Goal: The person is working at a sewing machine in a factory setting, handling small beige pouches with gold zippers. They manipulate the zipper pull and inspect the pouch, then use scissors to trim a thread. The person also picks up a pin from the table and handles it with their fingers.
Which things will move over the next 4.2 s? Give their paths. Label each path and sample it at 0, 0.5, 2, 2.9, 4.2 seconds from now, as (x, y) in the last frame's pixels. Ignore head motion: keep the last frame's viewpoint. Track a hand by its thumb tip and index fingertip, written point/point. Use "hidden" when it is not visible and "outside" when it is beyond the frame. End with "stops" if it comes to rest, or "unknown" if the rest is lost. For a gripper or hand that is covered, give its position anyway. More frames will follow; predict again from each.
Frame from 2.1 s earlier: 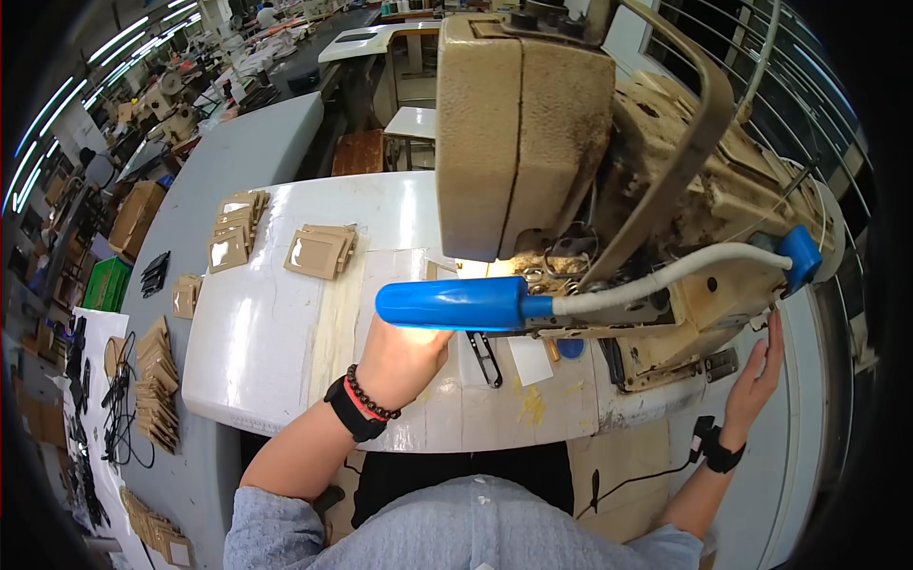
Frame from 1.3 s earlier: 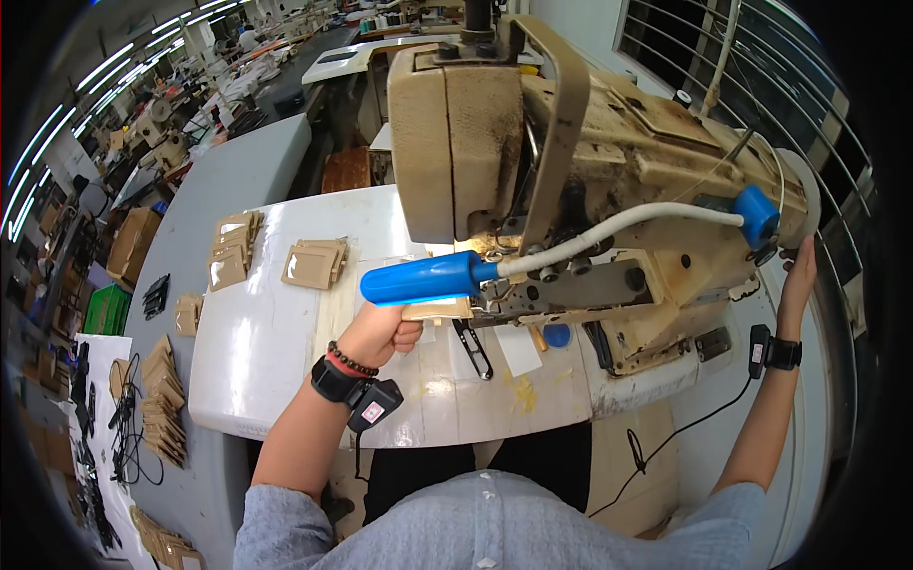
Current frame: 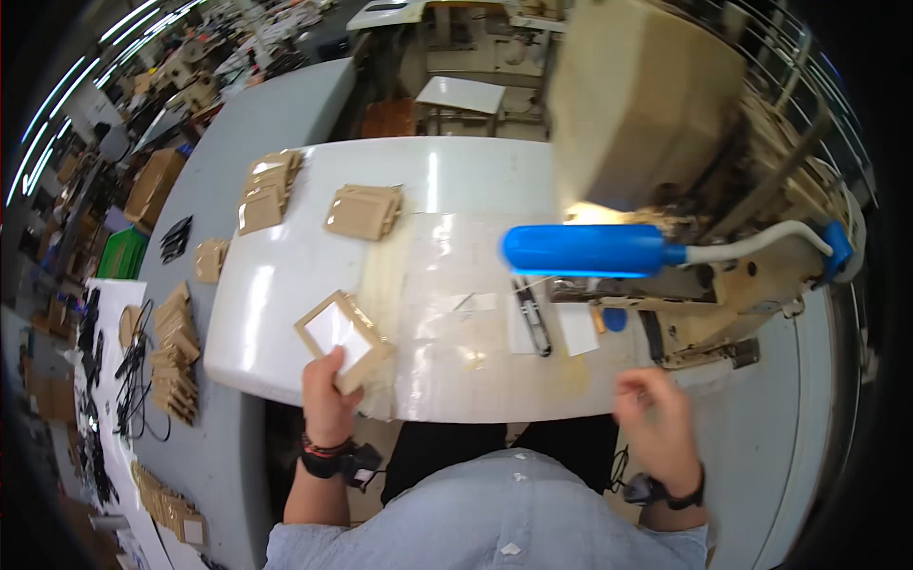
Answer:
beige zipper pouch with clear window: (342, 339) (357, 358) (467, 367) (319, 327) (540, 414)
black thread snips: (532, 316) (531, 304) (583, 375) (512, 383) (585, 346)
left hand: (331, 345)/(349, 367) (356, 385)/(388, 376) (474, 390)/(489, 393) (314, 335)/(336, 365) (490, 408)/(490, 396)
right hand: (617, 403)/(622, 383) (533, 324)/(546, 305) (561, 389)/(580, 361) (498, 397)/(509, 372) (583, 413)/(590, 396)

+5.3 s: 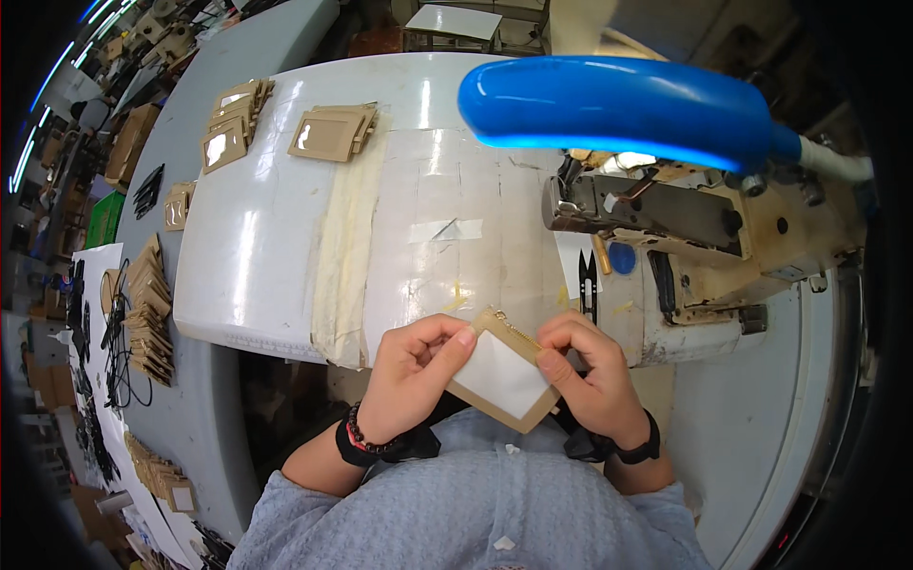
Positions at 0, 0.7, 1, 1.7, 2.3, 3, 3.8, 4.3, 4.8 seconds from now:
beige zipper pouch with clear window: (502, 373) (510, 379) (516, 381) (499, 374) (500, 379) (497, 379) (481, 394) (455, 393) (453, 422)
left hand: (468, 339)/(481, 337) (480, 356)/(497, 352) (485, 361)/(501, 359) (473, 342)/(491, 346) (484, 349)/(496, 344) (482, 348)/(491, 346) (479, 331)/(510, 345) (486, 349)/(513, 353) (491, 362)/(512, 366)
right hand: (539, 356)/(545, 359) (542, 375)/(546, 369) (541, 380)/(542, 367) (506, 414)/(515, 377) (507, 414)/(515, 377) (506, 416)/(514, 378) (568, 371)/(552, 333) (512, 365)/(511, 344) (539, 371)/(537, 367)

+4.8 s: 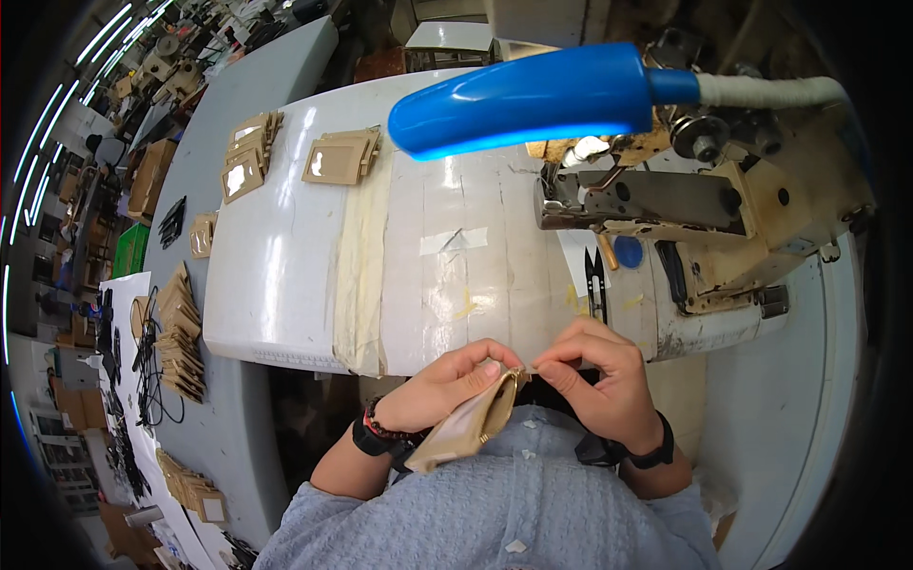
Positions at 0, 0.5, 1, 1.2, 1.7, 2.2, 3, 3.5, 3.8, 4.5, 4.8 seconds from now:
beige zipper pouch with clear window: (466, 422) (468, 436) (468, 437) (466, 450) (463, 436) (466, 427) (492, 444) (489, 450) (487, 430) (464, 394) (453, 395)
left hand: (500, 362)/(522, 365) (495, 374)/(515, 391) (505, 378)/(524, 401) (513, 395)/(528, 421) (510, 384)/(527, 414) (490, 360)/(516, 392) (501, 377)/(524, 388) (510, 383)/(530, 396) (507, 359)/(527, 380) (489, 359)/(524, 384) (478, 357)/(518, 385)
right hand: (543, 367)/(542, 364) (547, 343)/(549, 344) (581, 316)/(565, 338) (549, 322)/(541, 341) (566, 302)/(547, 323) (553, 326)/(539, 351) (558, 321)/(549, 333) (552, 297)/(547, 308) (556, 307)/(568, 278) outside outside

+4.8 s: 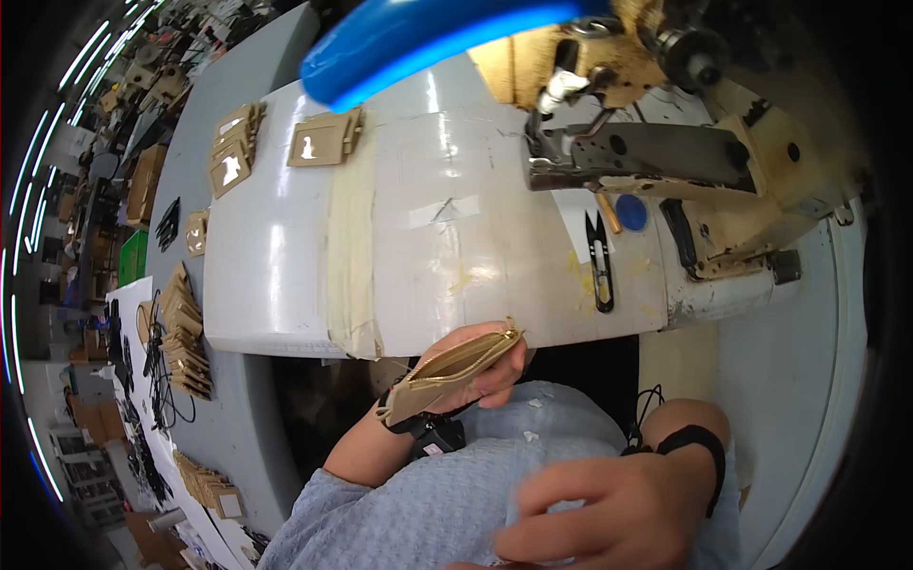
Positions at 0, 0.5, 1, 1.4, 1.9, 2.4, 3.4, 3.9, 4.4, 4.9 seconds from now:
beige zipper pouch with clear window: (449, 376) (443, 373) (422, 412) (422, 409) (431, 402) (439, 395) (461, 395) (462, 399) (485, 403) (496, 400)
black thread snips: (599, 261) (599, 261) (599, 261) (599, 261) (599, 261) (599, 261) (599, 261) (603, 256) (563, 360) (543, 372)
left hand: (473, 335)/(519, 362) (485, 352)/(509, 391) (490, 408)/(494, 440) (488, 412)/(491, 440) (493, 389)/(500, 425) (484, 385)/(503, 418) (495, 345)/(496, 382) (489, 333)/(495, 369) (493, 332)/(508, 356) (489, 339)/(498, 346)
right hand: outside (592, 444)/(593, 449) (530, 435)/(490, 428) (521, 434)/(487, 423) (516, 414)/(501, 393) (523, 397)/(504, 377) (613, 264)/(625, 264) (594, 272)/(610, 248) (568, 382)/(574, 372) (557, 390)/(565, 389)

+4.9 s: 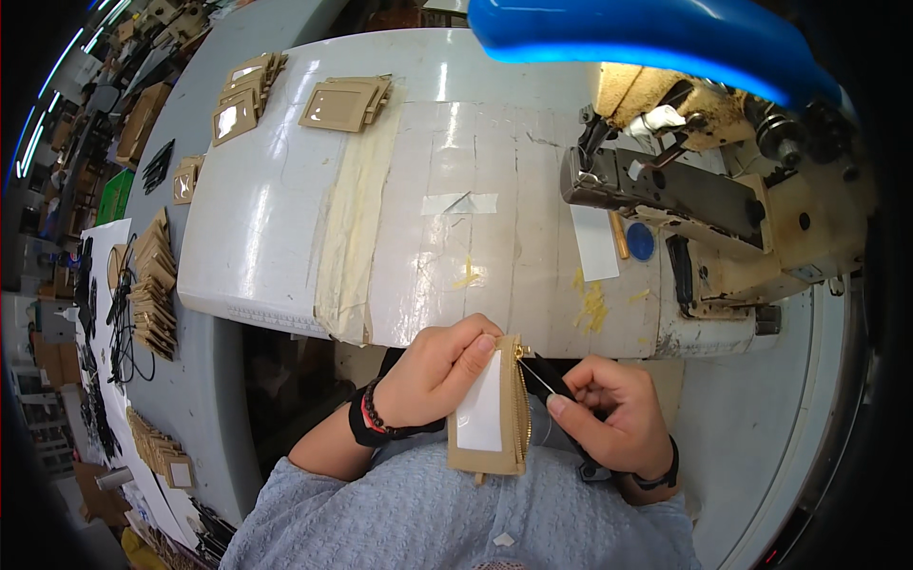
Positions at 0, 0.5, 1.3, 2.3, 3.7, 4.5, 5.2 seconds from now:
beige zipper pouch with clear window: (488, 406) (495, 404) (488, 401) (414, 387) (427, 394) (469, 412) (467, 419)
black thread snips: (551, 385) (603, 369) (795, 387) (794, 385) (661, 280) stops
left hand: (491, 342)/(495, 350) (493, 344)/(495, 347) (492, 340)/(493, 349) (453, 332)/(469, 374) (475, 342)/(490, 385) (479, 345)/(489, 362) (478, 353)/(483, 363)
right hand: (553, 404)/(560, 403) (597, 377)/(606, 368) (812, 381)/(806, 375) (801, 374)/(800, 380) (564, 371)/(573, 335) (521, 440)/(523, 422) (516, 376)/(526, 369)

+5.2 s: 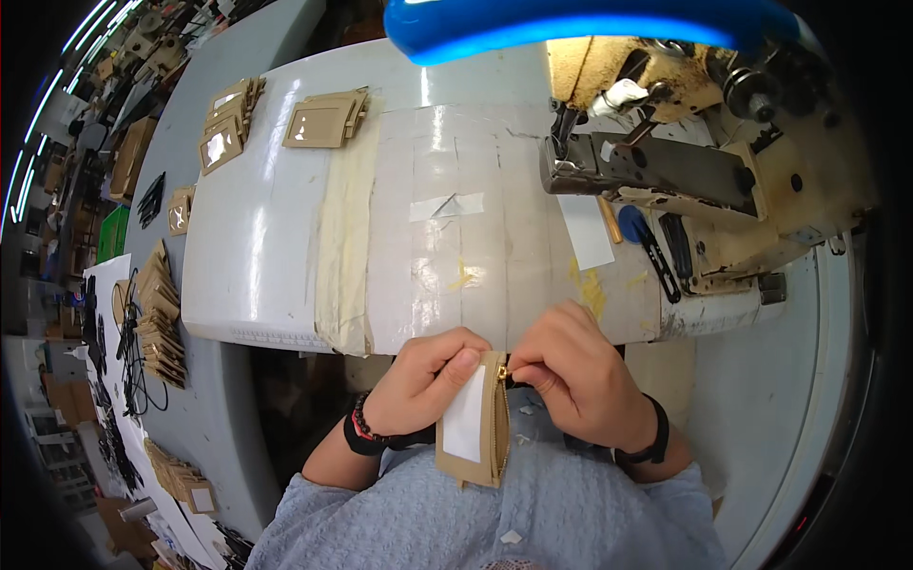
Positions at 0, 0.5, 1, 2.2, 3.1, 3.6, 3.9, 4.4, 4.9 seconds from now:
beige zipper pouch with clear window: (472, 419) (473, 422) (471, 420) (480, 407) (508, 382) (531, 382) (527, 382) (505, 387) (499, 362)
left hand: (477, 353)/(485, 362) (480, 356)/(487, 369) (473, 350)/(491, 363) (480, 350)/(485, 347) (437, 320)/(453, 308) (494, 337)/(503, 325) (492, 344)/(498, 330) (489, 372)/(482, 366) (484, 364)/(484, 318)
right hand: (516, 372)/(525, 364) (520, 407)/(524, 396) (503, 405)/(516, 389) (526, 357)/(534, 351) (529, 361)/(525, 351) (542, 348)/(536, 347) (536, 352)/(532, 349) (524, 373)/(526, 364) (524, 374)/(528, 362)

